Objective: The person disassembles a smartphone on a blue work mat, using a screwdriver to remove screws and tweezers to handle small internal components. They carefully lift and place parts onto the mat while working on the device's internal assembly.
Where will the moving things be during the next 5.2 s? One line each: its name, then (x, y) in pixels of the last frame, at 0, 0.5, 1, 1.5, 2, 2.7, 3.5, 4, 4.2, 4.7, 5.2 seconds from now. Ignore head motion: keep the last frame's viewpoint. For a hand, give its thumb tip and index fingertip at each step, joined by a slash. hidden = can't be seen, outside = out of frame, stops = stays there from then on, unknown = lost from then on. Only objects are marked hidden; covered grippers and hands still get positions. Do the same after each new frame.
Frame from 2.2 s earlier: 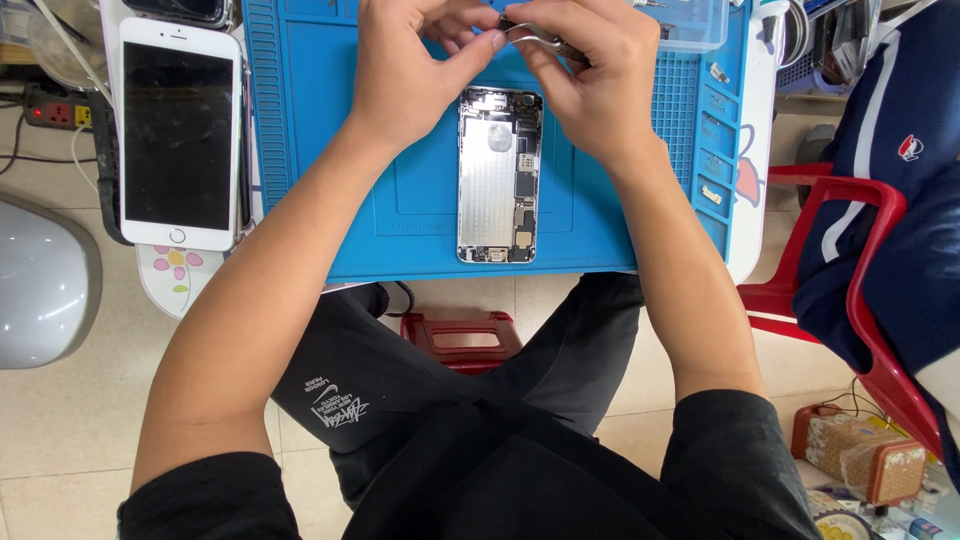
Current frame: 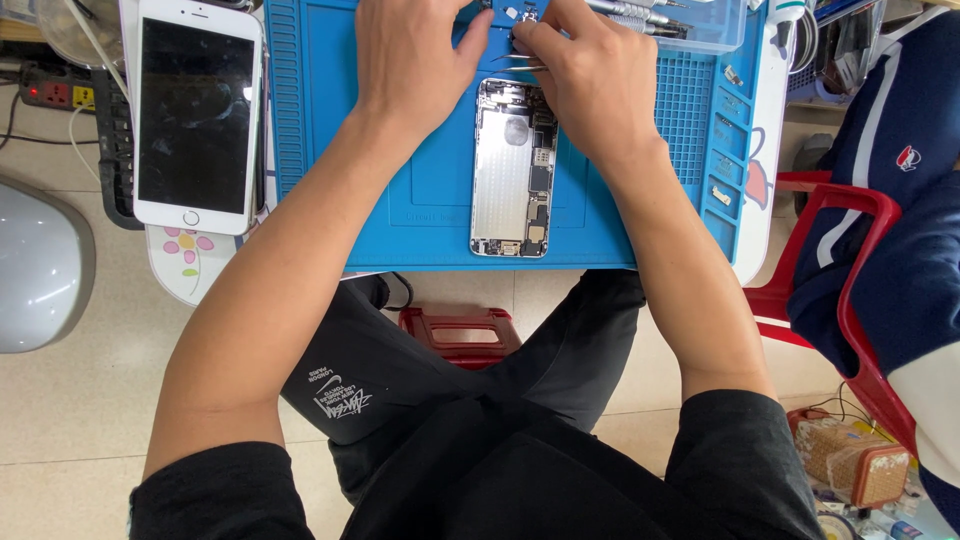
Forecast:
curved metal tweezers: (526, 63) (528, 61) (613, 26) (658, 112) (636, 106) (613, 41) (600, 50) (597, 58) (597, 58) (598, 55) (593, 46)
right hand: (522, 31)/(525, 31) (522, 33)/(520, 26) (566, 25)/(608, 30) (645, 102)/(650, 83) (651, 80)/(632, 55) (577, 40)/(575, 39) (567, 50)/(569, 37) (566, 55)/(566, 46) (569, 56)/(568, 47) (569, 54)/(569, 42) (565, 44)/(563, 35)

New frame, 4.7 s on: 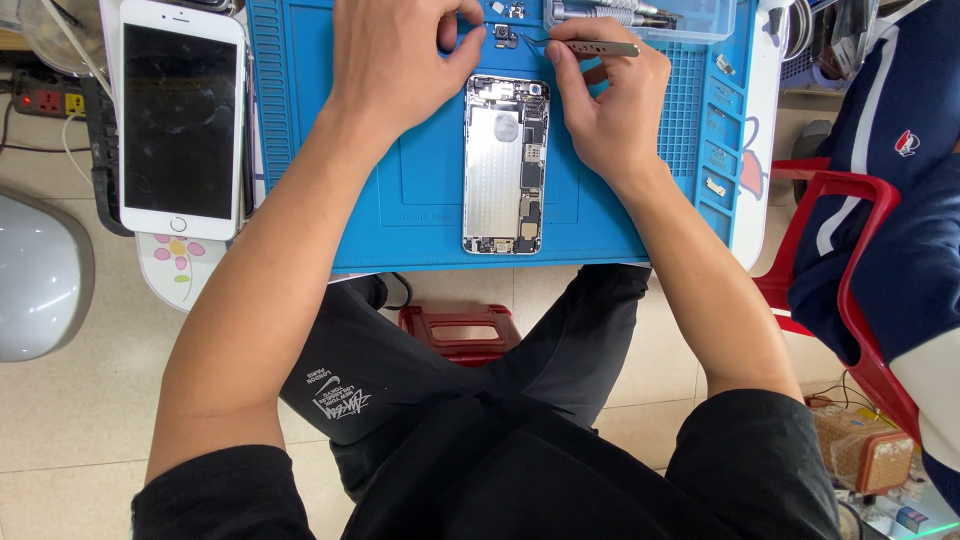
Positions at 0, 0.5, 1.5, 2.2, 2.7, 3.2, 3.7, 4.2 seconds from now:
curved metal tweezers: (585, 48) (579, 40) (647, 120) (642, 115) (642, 115) (642, 115) (642, 115) hidden
blue precision screwdriver: hidden hidden hidden hidden hidden (640, 43) (590, 54) (565, 64)
left hand: (476, 28)/(470, 27) (478, 28)/(471, 22) (509, 82)/(507, 83) (513, 93)/(505, 78) (509, 95)/(511, 85) (520, 101)/(511, 73) (520, 111)/(506, 80) (507, 105)/(496, 84)
right hand: (553, 49)/(553, 36) (550, 39)/(547, 30) (658, 110)/(643, 94) outside/(699, 11) (684, 5)/(704, 12) (659, 43)/(662, 45) (580, 51)/(578, 58) (553, 63)/(547, 69)

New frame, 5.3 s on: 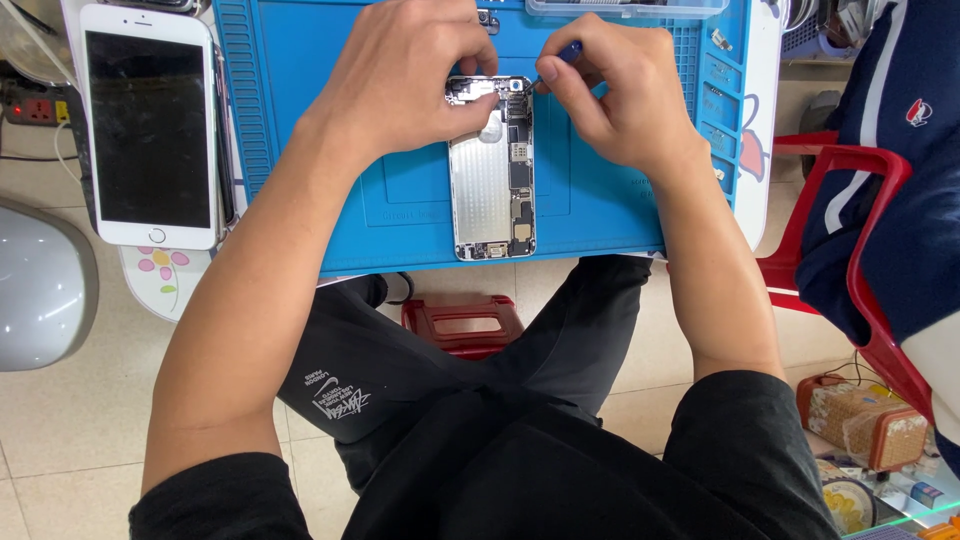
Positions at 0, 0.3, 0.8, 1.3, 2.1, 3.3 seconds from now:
left hand: (494, 95)/(481, 77) (496, 91)/(486, 76) (500, 91)/(496, 74) (495, 89)/(506, 75) (492, 92)/(513, 87) (494, 94)/(513, 87)
right hand: (545, 65)/(545, 66) (535, 72)/(535, 54) (535, 79)/(549, 63) (533, 70)/(535, 45) (539, 55)/(551, 23) (534, 59)/(546, 27)

